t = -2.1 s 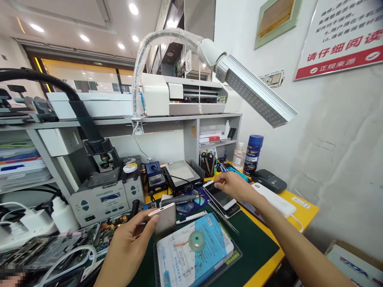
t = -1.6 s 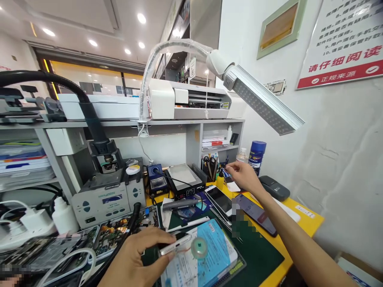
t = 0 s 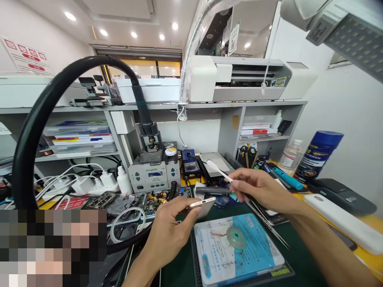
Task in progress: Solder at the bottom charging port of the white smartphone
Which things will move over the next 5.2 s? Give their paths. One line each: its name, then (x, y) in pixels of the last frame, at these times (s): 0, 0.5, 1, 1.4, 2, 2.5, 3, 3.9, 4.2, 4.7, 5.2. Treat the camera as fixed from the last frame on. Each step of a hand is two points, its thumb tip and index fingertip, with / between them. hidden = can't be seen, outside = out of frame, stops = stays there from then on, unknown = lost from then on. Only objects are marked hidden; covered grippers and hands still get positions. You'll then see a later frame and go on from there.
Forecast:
white smartphone: (202, 207) (201, 208) (206, 207) (199, 207) (198, 201) (197, 200) (197, 199) (205, 203) (208, 205) (207, 204) (210, 205)
white toothbrush: (230, 180) (231, 204) (232, 198) (227, 208) (219, 214) (220, 207) (217, 212) (222, 217) (226, 223) (231, 222) (229, 226)
left hand: (200, 207)/(207, 204) (203, 211)/(210, 209) (203, 211)/(212, 206) (203, 208)/(209, 206) (198, 207)/(203, 205) (197, 206)/(202, 203) (197, 207)/(202, 204) (203, 210)/(210, 211) (206, 213)/(215, 207) (205, 212)/(213, 209) (206, 212)/(216, 206)
right hand: (229, 184)/(226, 189) (231, 204)/(231, 212) (230, 200)/(228, 205) (223, 212)/(231, 228) (216, 208)/(225, 226) (216, 208)/(224, 224) (213, 205)/(225, 220) (218, 215)/(233, 231) (218, 209)/(229, 223) (218, 214)/(231, 230) (218, 212)/(229, 223)

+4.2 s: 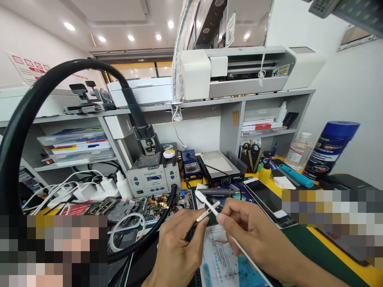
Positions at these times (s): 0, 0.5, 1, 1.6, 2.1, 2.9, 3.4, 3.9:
white smartphone: (207, 212) (205, 211) (209, 212) (212, 218) (213, 220) stops
white toothbrush: (227, 231) (233, 231) (231, 235) (244, 222) (240, 220) stops
left hand: (205, 221)/(214, 214) (204, 219)/(212, 217) (205, 220)/(215, 213) (208, 224)/(216, 218) (209, 225)/(215, 220) (209, 227)/(218, 221) stops
right hand: (217, 217)/(229, 232) (217, 223)/(232, 241) (218, 220)/(230, 232) (223, 206)/(235, 219) (222, 212)/(235, 222) stops

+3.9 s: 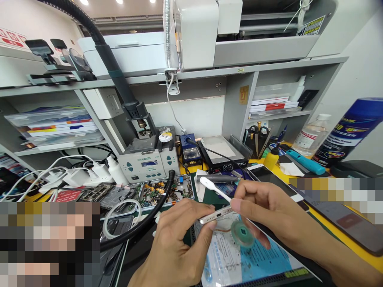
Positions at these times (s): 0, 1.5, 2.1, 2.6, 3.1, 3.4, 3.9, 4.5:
white smartphone: (216, 214) (199, 204) (200, 207) (207, 210) (213, 213) (207, 214) (207, 217) (211, 220)
round spool of solder wick: (243, 234) hidden (233, 261) (251, 269) (245, 251) (248, 230) (243, 230) (238, 231)
left hand: (210, 222)/(220, 216) (194, 201)/(197, 193) (196, 202)/(201, 197) (204, 211)/(209, 202) (208, 215)/(215, 206) (207, 215)/(217, 206) (209, 218)/(219, 208) (212, 222)/(224, 211)
right hand: (226, 205)/(241, 215) (221, 237)/(220, 237) (230, 223)/(236, 231) (240, 221)/(251, 228) (236, 216)/(241, 224) (224, 215)/(215, 217) (224, 225)/(222, 232) (234, 233)/(219, 225)

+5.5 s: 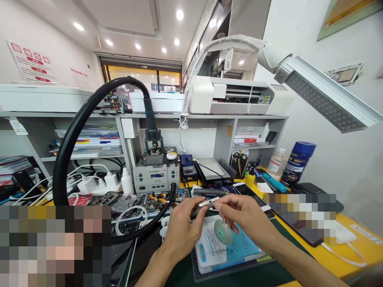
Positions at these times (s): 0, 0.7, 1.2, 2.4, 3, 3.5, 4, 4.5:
white smartphone: (206, 206) (213, 220) (211, 221) (207, 218) stops
round spool of solder wick: (223, 232) (249, 226) (263, 240) (223, 252) (213, 257) (208, 257) (210, 277) (209, 275)
left hand: (205, 207)/(208, 200) (210, 224)/(214, 219) (207, 235)/(213, 230) (236, 244)/(231, 240) (233, 238)/(225, 257) (228, 229)/(223, 255) (226, 234)/(225, 253) (223, 235)/(228, 258)
right hand: (214, 203)/(214, 212) (243, 201)/(246, 211) (257, 209)/(262, 225) (235, 220)/(228, 226) (237, 235)/(226, 229) (232, 237)/(222, 232) (233, 239)/(228, 249) (235, 240)/(232, 258)

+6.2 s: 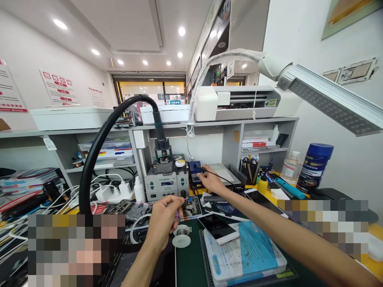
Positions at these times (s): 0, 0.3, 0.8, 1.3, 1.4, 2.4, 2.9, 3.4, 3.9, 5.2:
white smartphone: (218, 228) (218, 228) (218, 228) (223, 227) (223, 228) (216, 210) (218, 209) stops
round spool of solder wick: (177, 215) (180, 219) (189, 235) hidden hidden (197, 209) (197, 210) (197, 203) (200, 203) hidden
black soldering iron: (202, 167) (202, 166) (231, 170) (237, 191) (238, 191) (229, 176) (226, 184) stops
left hand: (186, 197)/(182, 205) (190, 203)/(187, 209) (208, 223)/(203, 234) (223, 249)/(224, 233) (221, 243)/(225, 232) (212, 202)/(211, 205) (212, 202)/(205, 201) (211, 192)/(205, 209) (214, 195)/(207, 209) (210, 205)/(214, 204)
right hand: (196, 176)/(197, 173) (195, 166)/(196, 162) (241, 166)/(237, 168) (247, 184)/(249, 187) (249, 184)/(250, 186) (229, 173)/(226, 174) (218, 180)/(216, 184) stops

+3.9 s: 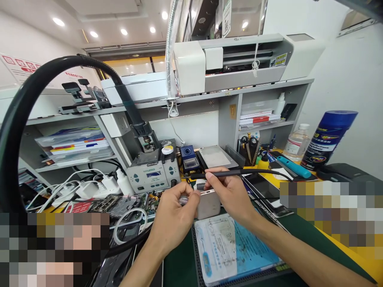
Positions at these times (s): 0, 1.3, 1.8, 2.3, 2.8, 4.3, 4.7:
black soldering iron: (218, 174) (218, 174) (218, 174) (219, 173) (230, 162) (231, 175) (232, 175)
left hand: (201, 189)/(193, 207) (196, 202)/(201, 200) (198, 202)/(203, 195) (196, 203)/(202, 197) (195, 205)/(202, 196) stops
right hand: (206, 172)/(205, 173) (206, 172)/(205, 173) (206, 172)/(205, 173) (207, 171)/(205, 172) (223, 158)/(220, 162) (233, 166)/(237, 171) (232, 165)/(236, 171)

